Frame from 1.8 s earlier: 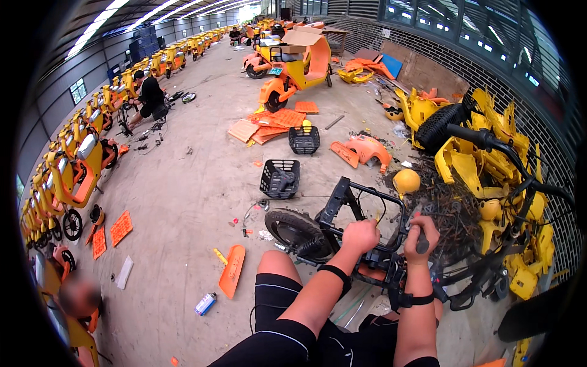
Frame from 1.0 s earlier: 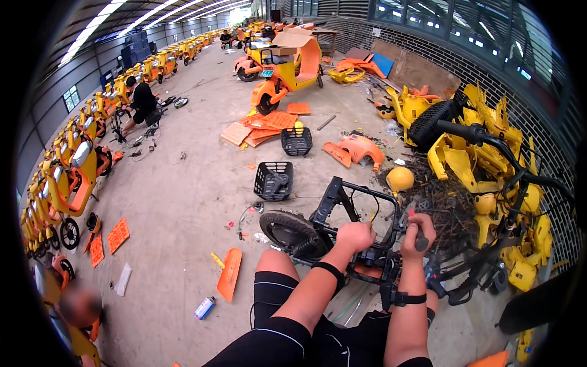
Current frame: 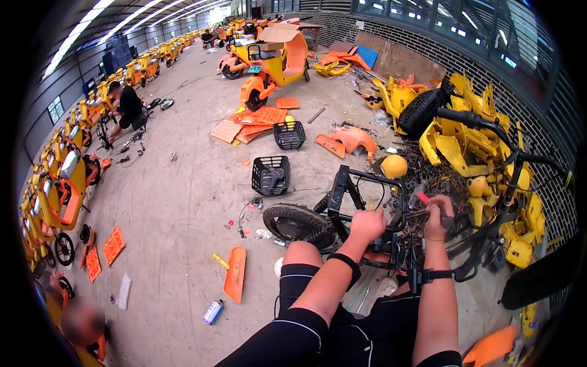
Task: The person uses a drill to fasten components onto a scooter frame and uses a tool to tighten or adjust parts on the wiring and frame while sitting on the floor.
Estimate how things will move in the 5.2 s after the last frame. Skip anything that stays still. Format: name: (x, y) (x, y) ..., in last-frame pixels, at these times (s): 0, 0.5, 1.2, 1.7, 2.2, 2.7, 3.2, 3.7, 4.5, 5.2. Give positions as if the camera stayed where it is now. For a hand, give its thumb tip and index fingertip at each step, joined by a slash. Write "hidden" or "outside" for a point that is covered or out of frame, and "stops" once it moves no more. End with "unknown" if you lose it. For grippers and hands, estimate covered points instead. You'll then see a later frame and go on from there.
claw hammer with red and black handle: (431, 206) (410, 254) (470, 246) (504, 207) (492, 194) (481, 185) (462, 171) (449, 182) (437, 172) (426, 206)
left hand: (384, 217)/(377, 219) (384, 216)/(377, 221) (386, 225)/(379, 228) (384, 226)/(376, 228) (384, 228)/(377, 228) (384, 233)/(380, 228) (383, 234)/(379, 228) (383, 233)/(380, 228) (392, 225)/(381, 230) (392, 227)/(382, 231)
right hand: (435, 203)/(433, 201) (422, 236)/(422, 237) (485, 221)/(486, 217) (506, 189)/(505, 186) unknown

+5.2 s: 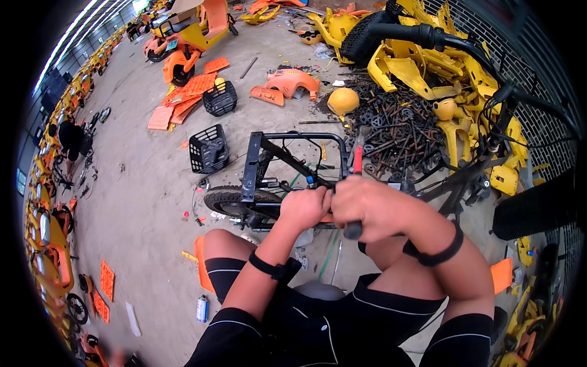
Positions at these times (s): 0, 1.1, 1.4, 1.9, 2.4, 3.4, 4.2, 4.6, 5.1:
claw hammer with red and black handle: (357, 176) (362, 168) (417, 144) (391, 144) (320, 134) (407, 132) (380, 104) (363, 138) (350, 137)
right hand: (350, 231)/(347, 224) (365, 220)/(360, 214) (430, 133)/(432, 124) (376, 122)/(373, 119) (312, 139)/(309, 136) (424, 96)/(430, 89) (357, 102)/(345, 93) (350, 143)/(336, 139) (338, 147)/(315, 135)

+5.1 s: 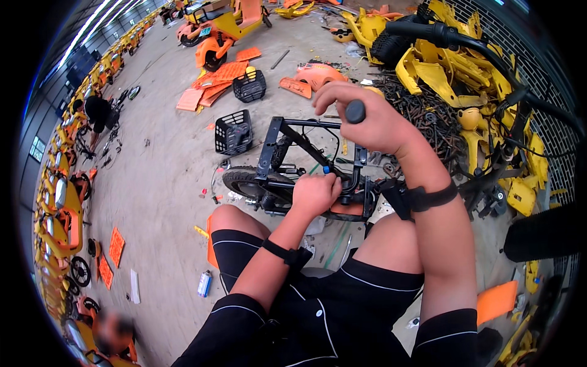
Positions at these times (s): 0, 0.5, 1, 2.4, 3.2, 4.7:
claw hammer with red and black handle: (356, 117) (324, 158) (357, 169) (366, 172) (368, 152) (390, 79)
left hand: (338, 180)/(328, 188) (338, 183)/(330, 184) (352, 183)/(350, 161) (390, 168)/(379, 169) (384, 142)/(371, 158) (405, 30)/(393, 47)
right hand: (345, 126)/(324, 113) (322, 169)/(311, 162) (318, 217)/(310, 219) (373, 142)/(373, 137) (367, 139)/(371, 133) (390, 80)/(383, 98)

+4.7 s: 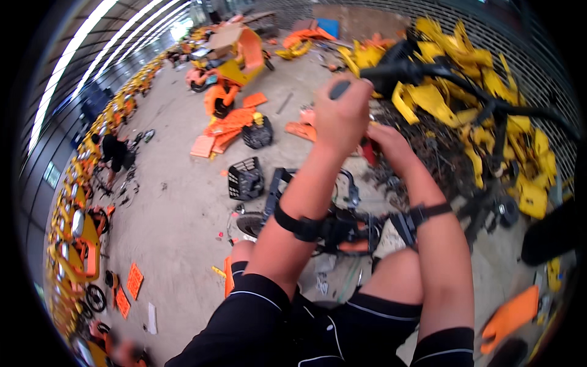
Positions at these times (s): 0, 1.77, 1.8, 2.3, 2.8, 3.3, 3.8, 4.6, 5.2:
claw hammer with red and black handle: (360, 130) (338, 193) (337, 196) (347, 197) (393, 157) (349, 207) (324, 209) (339, 198) (338, 198)
left hand: (360, 86)/(351, 106) (337, 184)/(331, 198) (339, 187)/(332, 201) (356, 188)/(346, 201) (405, 145)/(395, 158) (354, 201)/(348, 211) (327, 215)/(322, 224) (355, 192)/(346, 205) (358, 187)/(348, 202)
right hand: (366, 127)/(362, 145) (327, 174)/(340, 190) (330, 177)/(343, 193) (344, 187)/(352, 193) (362, 180)/(364, 184) (338, 177)/(346, 189) (329, 181)/(341, 194) (338, 186)/(346, 193) (336, 188)/(345, 194)

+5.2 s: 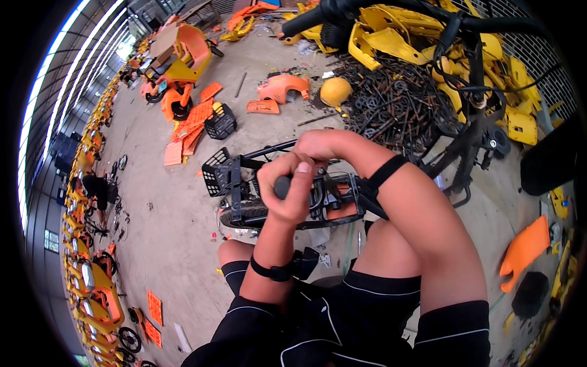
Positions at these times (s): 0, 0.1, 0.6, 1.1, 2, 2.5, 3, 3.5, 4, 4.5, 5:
claw hammer with red and black handle: (293, 179) (288, 186) (320, 169) (316, 172) (361, 105) (300, 154) (330, 144) (351, 121) (347, 137) (352, 137) (316, 108)
left hand: (304, 166)/(299, 185) (300, 168)/(302, 180) (319, 166)/(312, 180) (315, 169)/(314, 182) (365, 96)/(355, 112) (333, 196)/(316, 211) (301, 216)/(296, 186) (294, 203)/(287, 203) (321, 183)/(315, 164) (324, 177)/(321, 171) (299, 188)/(295, 190)
right hand: (294, 165)/(306, 169) (292, 169)/(300, 172) (310, 160)/(315, 161) (299, 157)/(313, 163) (334, 122)/(327, 117) (294, 124)/(309, 123) (314, 120)/(313, 126) (346, 112)/(343, 113) (338, 123)/(342, 125) (340, 132)/(343, 129) (310, 102)/(304, 78)

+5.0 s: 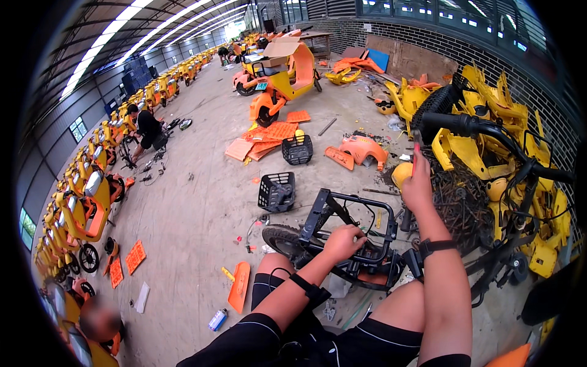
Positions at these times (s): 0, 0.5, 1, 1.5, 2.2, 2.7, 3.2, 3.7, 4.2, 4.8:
claw hammer with red and black handle: (412, 183) (408, 184) (431, 174) (439, 175) (417, 192) (413, 199) (411, 205) stops
right hand: (409, 177)/(414, 157) (402, 180)/(403, 178) (428, 153)/(426, 156) (437, 157)/(436, 159) (412, 195)/(409, 190) (409, 201)/(405, 196) (406, 207)/(404, 202) (402, 215)/(403, 206) (402, 216)/(403, 206) (399, 204)/(404, 206)

